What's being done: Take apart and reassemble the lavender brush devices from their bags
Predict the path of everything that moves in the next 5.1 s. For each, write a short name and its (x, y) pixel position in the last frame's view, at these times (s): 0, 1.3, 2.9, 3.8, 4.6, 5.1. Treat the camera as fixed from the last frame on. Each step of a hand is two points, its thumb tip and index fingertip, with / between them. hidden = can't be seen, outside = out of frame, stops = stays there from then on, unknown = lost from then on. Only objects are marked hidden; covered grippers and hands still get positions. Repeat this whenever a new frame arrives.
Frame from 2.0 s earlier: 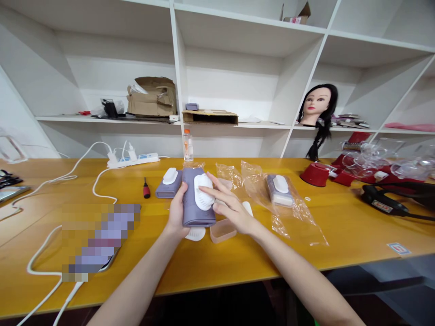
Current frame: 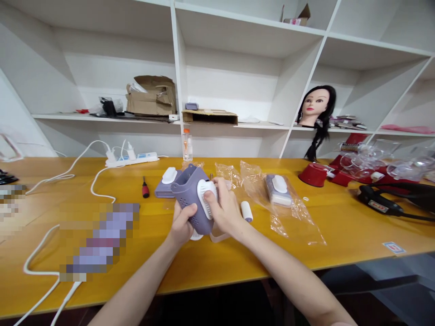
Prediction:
lavender brush device with white oval brush: (196, 199) (200, 211) (179, 195) (195, 224) (194, 238) (195, 239)
white lint roller: hidden hidden (222, 206) (236, 180) (228, 194) (222, 200)
left hand: (192, 198)/(187, 178) (188, 195)/(201, 188) (156, 180)/(181, 172) (191, 199)/(216, 198) (193, 217)/(210, 210) (195, 215)/(213, 209)
right hand: (206, 191)/(207, 184) (206, 193)/(205, 186) (229, 177)/(230, 181) (234, 179)/(229, 167) (228, 194)/(224, 176) (220, 203)/(215, 186)

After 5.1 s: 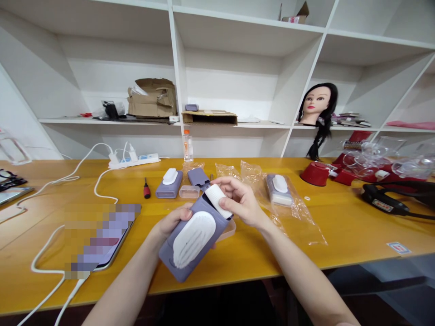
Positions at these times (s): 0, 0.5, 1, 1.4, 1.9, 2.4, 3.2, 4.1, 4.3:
lavender brush device with white oval brush: (193, 238) (192, 237) (191, 240) (194, 238) (192, 237) (192, 237) (192, 238) (198, 232) (197, 230)
white lint roller: (219, 200) (220, 200) (220, 202) (219, 206) (223, 200) (221, 201) (221, 209) (222, 202) (222, 201)
left hand: (194, 215)/(212, 209) (193, 214)/(210, 210) (193, 217)/(211, 207) (193, 217)/(207, 215) (192, 214)/(213, 211) (192, 214)/(215, 208) (195, 218)/(207, 216) (206, 221)/(212, 217) (207, 221)/(211, 217)
right hand: (217, 203)/(212, 186) (220, 200)/(215, 184) (219, 202)/(214, 187) (217, 209)/(212, 193) (222, 201)/(217, 185) (218, 201)/(215, 186) (220, 214)/(212, 196) stops

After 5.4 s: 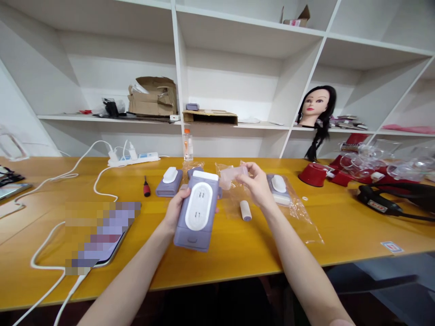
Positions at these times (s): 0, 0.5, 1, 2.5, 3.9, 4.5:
lavender brush device with white oval brush: (197, 212) hidden hidden (204, 217) (177, 187) (193, 195)
white lint roller: (205, 176) hidden hidden (212, 182) hidden hidden
translucent oval cap: (233, 175) (216, 182) (221, 178) (212, 182) hidden hidden
white lint roller: (245, 210) (245, 210) (245, 210) (245, 210) (235, 203) hidden
right hand: (237, 176)/(240, 169) (220, 187)/(218, 177) (227, 180)/(225, 172) (221, 184)/(214, 178) (236, 208)/(233, 202) (244, 194)/(240, 194)

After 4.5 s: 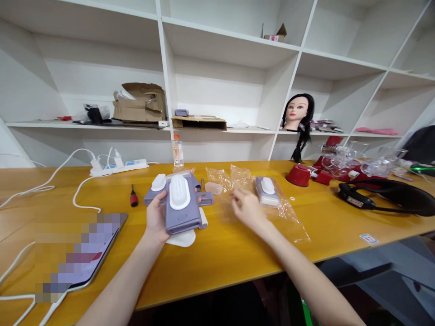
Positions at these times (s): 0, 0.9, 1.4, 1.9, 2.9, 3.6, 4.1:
lavender brush device with white oval brush: (182, 202) (226, 225) (227, 232) (220, 225) (221, 221) (225, 214) (228, 202)
translucent oval cap: hidden (240, 193) (242, 204) (233, 194) (235, 186) (235, 184) hidden
clear plastic bag: (242, 179) (241, 179) (247, 181) (256, 178) (247, 169) (245, 174) (240, 179)
left hand: (171, 190)/(188, 185) (221, 210)/(235, 210) (225, 212)/(230, 218) (218, 208)/(222, 204) (215, 208)/(221, 202) (215, 200)/(219, 200) (227, 231)/(211, 186)
right hand: (234, 198)/(230, 197) (238, 199)/(241, 205) (242, 191)/(243, 190) (242, 193)/(240, 199) (264, 180)/(246, 180) (238, 194)/(235, 190) (239, 188)/(235, 186)

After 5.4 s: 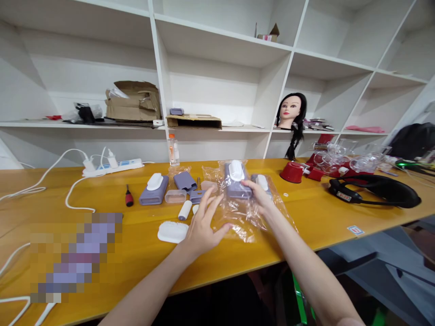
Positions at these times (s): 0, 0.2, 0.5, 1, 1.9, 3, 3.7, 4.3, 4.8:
lavender brush device with white oval brush: (237, 179) (244, 178) (250, 185) (250, 189) stops
clear plastic bag: (238, 199) (249, 196) (257, 198) (259, 201) stops
small lavender end piece: (196, 196) (196, 196) (196, 196) (196, 196) (197, 195) (210, 176) (195, 192) stops
left hand: (226, 221)/(223, 196) (227, 226)/(229, 213) (231, 238)/(235, 229) (199, 201)/(200, 194) (170, 244)/(177, 228) (180, 197)/(179, 199) (187, 194)/(184, 190) stops
right hand: (241, 182)/(238, 184) (248, 178)/(247, 180) (253, 184)/(251, 186) (254, 187)/(255, 185) (208, 194)/(208, 191) (217, 182)/(215, 173) (204, 198)/(198, 190) stops

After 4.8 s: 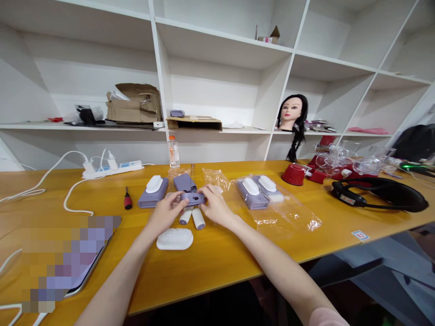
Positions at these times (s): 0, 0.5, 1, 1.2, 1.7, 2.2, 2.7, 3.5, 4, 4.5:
small lavender end piece: (192, 198) (203, 201) stops
left hand: (189, 199)/(186, 194) (188, 200)/(186, 195) (188, 201)/(186, 196) (188, 201)/(186, 196) (151, 189)/(149, 183) (150, 188)/(149, 179) (158, 193)/(160, 190) (174, 200)/(174, 197) (163, 191)/(149, 189) unknown
right hand: (204, 204)/(196, 196) (215, 203)/(206, 196) (214, 206)/(206, 199) (213, 206)/(206, 199) (216, 202)/(208, 196) (218, 201)/(209, 195) (218, 202)/(209, 196) (218, 203)/(207, 194) (211, 201)/(207, 191) (209, 201)/(207, 192)

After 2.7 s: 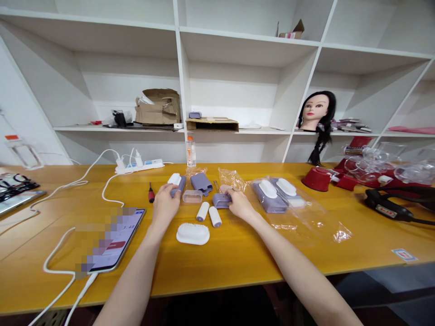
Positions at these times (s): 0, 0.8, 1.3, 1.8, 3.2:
white lint roller: (215, 216) (215, 216) (215, 216) (215, 216) (232, 184)
lavender brush device with white oval brush: (175, 186) (175, 186) (174, 186) hidden (208, 196)
left hand: (178, 191)/(179, 187) (192, 197)/(192, 195) (182, 188)/(169, 186) unknown
right hand: (234, 203)/(225, 196) (233, 204)/(223, 194) (227, 201)/(222, 192) (224, 201)/(222, 192) (235, 181)/(233, 175)

